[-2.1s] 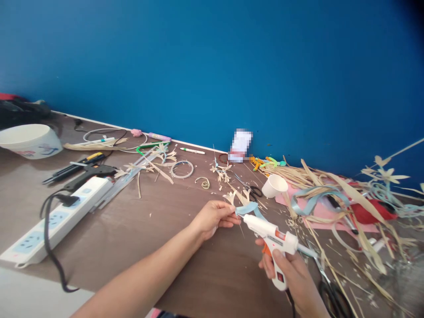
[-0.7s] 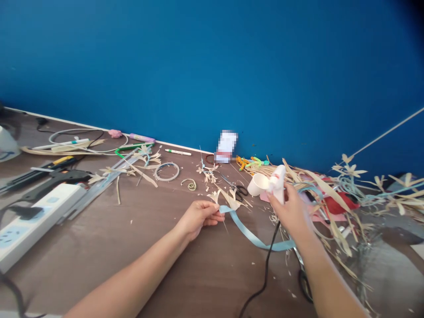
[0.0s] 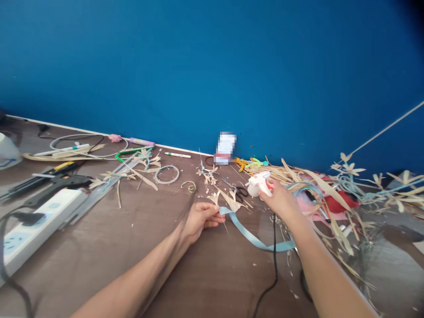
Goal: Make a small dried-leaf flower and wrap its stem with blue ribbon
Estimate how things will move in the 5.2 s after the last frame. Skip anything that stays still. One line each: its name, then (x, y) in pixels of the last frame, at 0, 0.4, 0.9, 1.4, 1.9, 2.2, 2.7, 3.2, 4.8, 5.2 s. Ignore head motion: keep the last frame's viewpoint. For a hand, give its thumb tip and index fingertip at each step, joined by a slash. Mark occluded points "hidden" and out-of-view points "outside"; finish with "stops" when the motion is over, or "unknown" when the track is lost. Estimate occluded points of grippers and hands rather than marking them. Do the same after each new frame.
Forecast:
white hot glue gun: (262, 184) (261, 184) (273, 175) (282, 177) (267, 196) stops
dried-leaf flower on a thin stem: (215, 201) (215, 202) (216, 201) (215, 202) (217, 202) (217, 203) (216, 203) (217, 203) (160, 207) (226, 217)
light blue ribbon: (252, 238) (250, 236) (252, 238) (253, 238) (254, 240) (253, 241) (254, 240) (254, 243) (214, 250) (273, 243)
white paper cup: (254, 186) (252, 188) (263, 176) (257, 181) stops
left hand: (221, 206)/(221, 213) (222, 206)/(222, 214) (222, 206)/(221, 213) (222, 207)/(221, 214) (222, 207)/(222, 214) (222, 208)/(221, 214) (222, 209)/(222, 216) (223, 208)/(222, 216) (194, 202)/(188, 215) (231, 226)/(229, 235)
right hand: (261, 191)/(269, 181) (263, 193)/(270, 182) (270, 184)/(280, 173) (278, 184)/(291, 175) (271, 208)/(274, 193) (272, 208)/(271, 193) (269, 207)/(269, 191) (269, 209)/(271, 190) (269, 210)/(268, 196) (268, 210)/(269, 194)

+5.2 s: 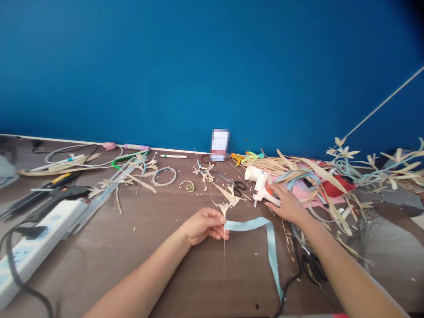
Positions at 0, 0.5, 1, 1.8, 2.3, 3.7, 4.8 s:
white hot glue gun: (262, 190) (261, 188) (255, 183) (257, 183) (253, 185) stops
dried-leaf flower on a thin stem: (224, 212) (225, 213) (224, 213) (225, 214) (224, 211) (219, 206) (223, 203)
left hand: (229, 220)/(228, 229) (229, 221)/(228, 231) (229, 221)/(228, 231) (228, 222)/(228, 232) (228, 215)/(228, 223) (226, 216)/(223, 219) (226, 213)/(225, 216)
right hand: (267, 201)/(266, 186) (267, 197)/(265, 187) (264, 194)/(260, 183) (263, 196)/(260, 180) (230, 221)/(226, 217) (228, 219)/(225, 220) (226, 217)/(225, 219)

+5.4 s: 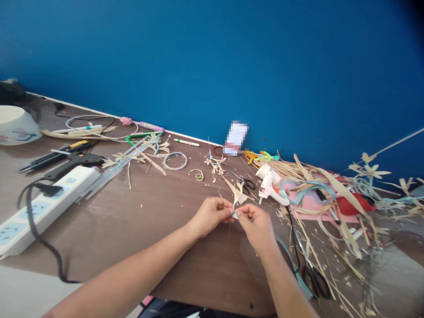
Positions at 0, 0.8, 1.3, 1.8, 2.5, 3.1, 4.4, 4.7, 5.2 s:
dried-leaf flower on a thin stem: (237, 201) (226, 195) (225, 193) (224, 190) (227, 194) (228, 193) (230, 195) (230, 195) (233, 196)
light blue ribbon: (285, 249) (233, 209) (237, 206) (230, 201) (278, 229) (276, 224) (279, 228) stops
small dried-leaf petal piece: hidden (241, 187) (240, 186) (234, 192) (235, 194) (235, 194) (236, 195) (236, 195) hidden
left hand: (239, 211)/(234, 212) (230, 202)/(227, 205) (230, 201)/(226, 205) (230, 198)/(226, 201) (232, 201)/(229, 204) (234, 207)/(230, 205) (233, 205)/(230, 205) (233, 205)/(229, 204) (235, 205)/(233, 205)
right hand: (236, 211)/(235, 215) (239, 211)/(238, 218) (244, 189)/(244, 194) (235, 194)/(236, 197) (231, 197)/(233, 201) (231, 199)/(234, 202) (233, 203)/(230, 203) (232, 205)/(231, 207) (233, 204)/(234, 207)

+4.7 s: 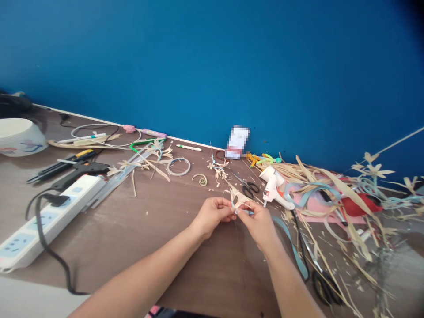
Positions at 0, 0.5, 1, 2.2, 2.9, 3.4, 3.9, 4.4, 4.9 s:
dried-leaf flower on a thin stem: (235, 200) (238, 200) (236, 196) (239, 198) (246, 199) (254, 201) (251, 216) (251, 220) (256, 222)
light blue ribbon: (286, 231) (286, 230) (284, 229) (281, 224) (286, 225) (291, 231) (296, 241) (302, 239) (307, 242)
left hand: (239, 209)/(235, 209) (240, 209)/(239, 209) (239, 207)/(236, 208) (236, 209)/(237, 207) (233, 223)/(250, 205) (244, 224)/(260, 214) (257, 236)/(253, 232) (258, 233)/(252, 233) (260, 235)/(255, 236)
right hand: (237, 209)/(237, 212) (238, 208)/(239, 211) (237, 207)/(237, 210) (238, 210)/(234, 210) (244, 211)/(244, 210) (251, 216)/(251, 216) (249, 234)/(246, 236) (255, 241)/(251, 241) (266, 243)/(258, 253)

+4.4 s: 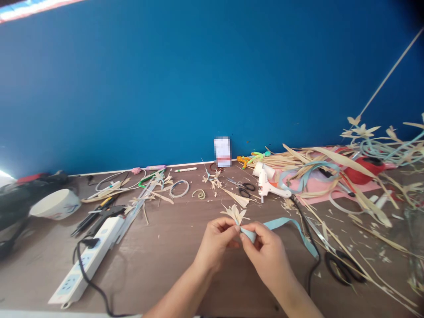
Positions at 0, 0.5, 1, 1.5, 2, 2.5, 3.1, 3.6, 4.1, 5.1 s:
light blue ribbon: (284, 221) (287, 223) (289, 218) (291, 223) (292, 219) (290, 227) (284, 221) (284, 231) (285, 236) (289, 240)
right hand: (244, 234)/(241, 235) (249, 233)/(246, 244) (255, 235)/(251, 247) (254, 228)/(250, 236) (254, 230)/(250, 239) (248, 234)/(242, 231) (246, 234)/(240, 234) (244, 230)/(247, 238) (242, 231)/(244, 238) (247, 232)/(253, 244)

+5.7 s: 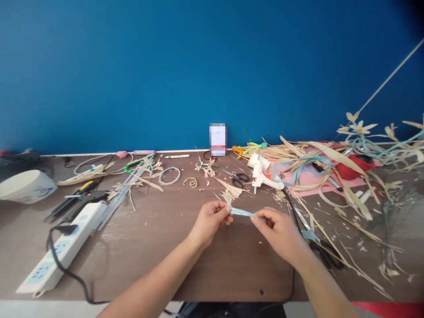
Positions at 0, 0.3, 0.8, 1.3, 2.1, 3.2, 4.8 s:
white hot glue gun: (261, 178) (261, 178) (261, 173) (267, 188) (248, 219) (252, 224) (254, 224)
dried-leaf flower on a thin stem: (229, 199) (215, 191) (207, 189) (207, 191) (211, 193) (213, 195) (215, 196)
light blue ribbon: (244, 213) (264, 207) (248, 200) (241, 198) (247, 201) (251, 203) (260, 212)
left hand: (233, 206)/(231, 212) (221, 197)/(221, 202) (213, 193)/(213, 199) (213, 194)/(215, 199) (216, 198)/(219, 203) (218, 200)/(219, 204) (220, 203)/(222, 206)
right hand: (253, 216)/(251, 221) (271, 181)/(272, 169) (265, 180)/(266, 170) (269, 196)/(256, 193) (248, 226)/(238, 227) (250, 233)/(246, 232) (251, 234)/(246, 233)

